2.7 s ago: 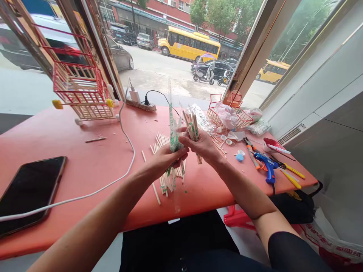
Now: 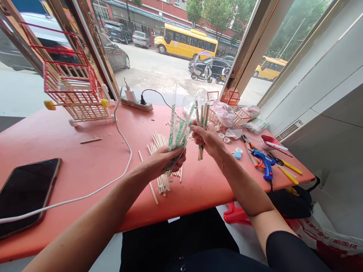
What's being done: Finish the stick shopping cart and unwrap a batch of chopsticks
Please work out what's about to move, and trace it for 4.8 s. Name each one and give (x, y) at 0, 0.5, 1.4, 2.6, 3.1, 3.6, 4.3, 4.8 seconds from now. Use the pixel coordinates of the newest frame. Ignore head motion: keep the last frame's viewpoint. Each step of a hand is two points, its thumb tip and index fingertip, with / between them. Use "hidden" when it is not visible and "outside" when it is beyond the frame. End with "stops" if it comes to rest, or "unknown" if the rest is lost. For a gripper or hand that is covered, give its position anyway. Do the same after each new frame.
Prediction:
bunch of clear green-printed wrappers: (178, 141) (176, 141) (182, 140) (179, 138) (181, 140) (164, 138) (165, 137) (175, 139)
bundle of wrapped chopsticks: (202, 130) (200, 131) (214, 124) (210, 127) (214, 122) (227, 121) (193, 138) (200, 133)
left hand: (190, 146)/(179, 157) (190, 146)/(179, 156) (192, 151)/(180, 164) (190, 145)/(186, 154) (191, 148)/(188, 159) (179, 139)/(176, 145) (183, 137)/(173, 148) (188, 143)/(183, 155)
right hand: (184, 126)/(192, 127) (181, 129)/(188, 129) (200, 113)/(208, 116) (196, 115)/(198, 118) (200, 109)/(201, 112) (224, 102)/(223, 102) (177, 132)/(175, 136) (187, 119)/(192, 128)

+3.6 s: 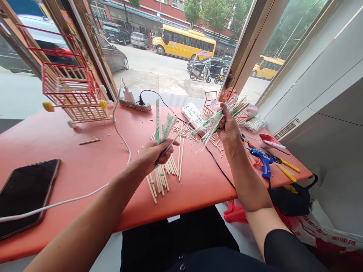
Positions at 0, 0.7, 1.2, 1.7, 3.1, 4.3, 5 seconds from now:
bunch of clear green-printed wrappers: (163, 138) (163, 136) (173, 138) (178, 142) (175, 151) (175, 150) (181, 144)
bundle of wrapped chopsticks: (225, 120) (191, 138) (198, 132) (198, 132) (193, 135) (194, 136) (201, 129)
left hand: (178, 139)/(175, 145) (181, 136)/(171, 148) (186, 142)/(181, 154) (190, 149)/(182, 158) (184, 141)/(183, 151) (182, 137)/(185, 146) (190, 152)/(184, 170)
right hand: (222, 102)/(220, 101) (175, 132)/(173, 135) (184, 119)/(190, 128) (184, 122)/(189, 128) (177, 130)/(180, 136) (179, 129)/(181, 135) (184, 119)/(187, 121)

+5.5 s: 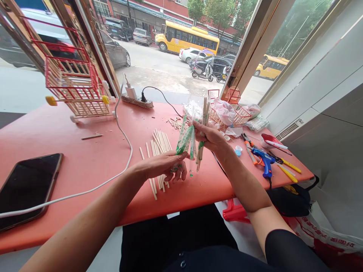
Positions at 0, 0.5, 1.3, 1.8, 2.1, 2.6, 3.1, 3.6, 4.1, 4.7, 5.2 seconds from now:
bunch of clear green-printed wrappers: (184, 141) (187, 141) (174, 146) (166, 138) (179, 146) (179, 144) (166, 136) (169, 138) (168, 138) (167, 137) (170, 139)
bundle of wrapped chopsticks: (202, 132) (206, 131) (194, 137) (200, 138) (196, 142) (196, 141) (206, 132) (209, 127) (204, 128) (211, 125) (207, 127)
pair of wooden chopsticks: hidden hidden hidden hidden hidden hidden (189, 122) (192, 129) (193, 127) (192, 127) (189, 134)
left hand: (193, 152)/(192, 163) (190, 149)/(187, 163) (191, 154)/(185, 150) (183, 136)/(180, 144) (195, 159)/(187, 158) (195, 158)/(180, 158) (181, 143)/(176, 149) (187, 145)/(181, 151) (184, 145)/(176, 152) (186, 145)/(178, 149) (188, 144)/(185, 150)
right hand: (190, 120)/(195, 128) (191, 117)/(196, 125) (174, 129)/(182, 136) (194, 108)/(192, 121) (189, 109)/(187, 118) (192, 109)/(189, 120) (202, 107)/(197, 115) (202, 105)/(197, 117) (191, 111)/(191, 125) (204, 104)/(199, 113) (192, 111)/(195, 123)

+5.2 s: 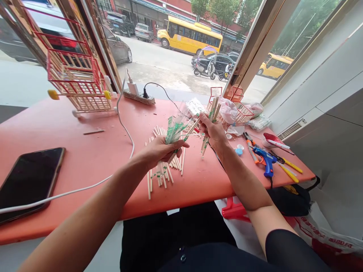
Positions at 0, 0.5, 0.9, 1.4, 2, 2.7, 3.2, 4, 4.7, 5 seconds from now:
bunch of clear green-printed wrappers: (172, 135) (172, 134) (157, 124) (178, 140) (132, 106) (169, 132) (177, 136) (169, 131) (122, 112) (88, 99)
bundle of wrapped chopsticks: (210, 125) (226, 116) (227, 116) (232, 118) (212, 127) (200, 133) (198, 133) (206, 128) (236, 120) (209, 128)
pair of wooden chopsticks: (191, 131) (201, 126) (195, 140) (208, 122) (194, 147) (184, 153) stops
pair of wooden chopsticks: hidden hidden hidden hidden hidden hidden hidden (195, 120) (212, 118) (189, 147)
left hand: (190, 140)/(187, 148) (189, 143)/(184, 150) (177, 125)/(179, 135) (191, 152)/(186, 157) (154, 110)/(146, 124) (188, 137)/(182, 145) (192, 147)/(183, 155) (185, 140)/(179, 143) unknown
right hand: (195, 108)/(197, 120) (218, 97)/(213, 108) (217, 98)/(214, 109) (227, 96)/(219, 104) (193, 113)/(197, 123) (194, 108)/(191, 122) (198, 106)/(191, 118) (197, 106)/(196, 122) (230, 101)/(230, 108) (191, 119)/(196, 125)

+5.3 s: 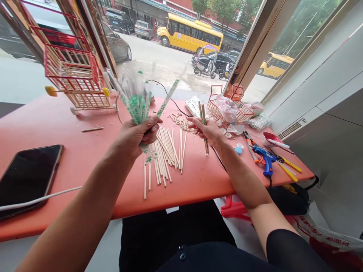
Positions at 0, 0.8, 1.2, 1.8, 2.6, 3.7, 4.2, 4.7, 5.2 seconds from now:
bunch of clear green-printed wrappers: (139, 110) (163, 126) (166, 129) (178, 135) (172, 130) (77, 100) (121, 103) (164, 125) (168, 128)
bundle of wrapped chopsticks: (204, 128) (202, 130) (196, 131) (195, 132) hidden (227, 120) (201, 129) (205, 126) (194, 134)
pair of wooden chopsticks: hidden hidden hidden hidden (192, 115) (203, 121) (183, 152) (183, 152) hidden
left hand: (164, 118)/(160, 123) (181, 126)/(179, 136) (184, 136)/(178, 137) (194, 149)/(182, 152) (185, 138)/(181, 143) (107, 90)/(114, 101) (152, 106)/(149, 112) (181, 128)/(178, 134) (186, 136)/(178, 139)
right hand: (187, 116)/(187, 120) (183, 117)/(191, 126) (186, 111)/(184, 123) (192, 107)/(184, 114) unknown

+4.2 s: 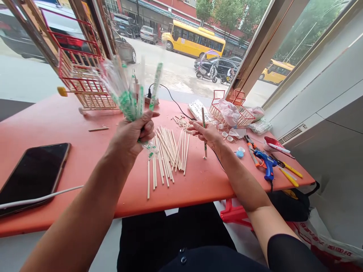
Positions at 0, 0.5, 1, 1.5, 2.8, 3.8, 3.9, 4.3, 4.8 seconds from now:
bunch of clear green-printed wrappers: (130, 105) (169, 127) (172, 130) (187, 139) (50, 87) (160, 121) (156, 119) (167, 125) (153, 118)
bundle of wrapped chopsticks: (204, 132) (208, 130) (198, 137) (216, 130) (210, 128) hidden hidden hidden hidden
left hand: (159, 109)/(156, 115) (186, 131)/(182, 137) (191, 139)/(182, 141) (201, 151)/(191, 155) (72, 78)/(85, 98) (180, 126)/(176, 135) (178, 123)/(175, 132) (185, 128)/(176, 139) (177, 124)/(156, 133)
right hand: (187, 121)/(189, 124) (194, 116)/(198, 124) (182, 123)/(186, 131) (229, 99)/(221, 116) (216, 112)/(219, 120) (193, 119)/(188, 130) (188, 123)/(187, 137) (171, 144)/(178, 156) (207, 114)/(202, 123)

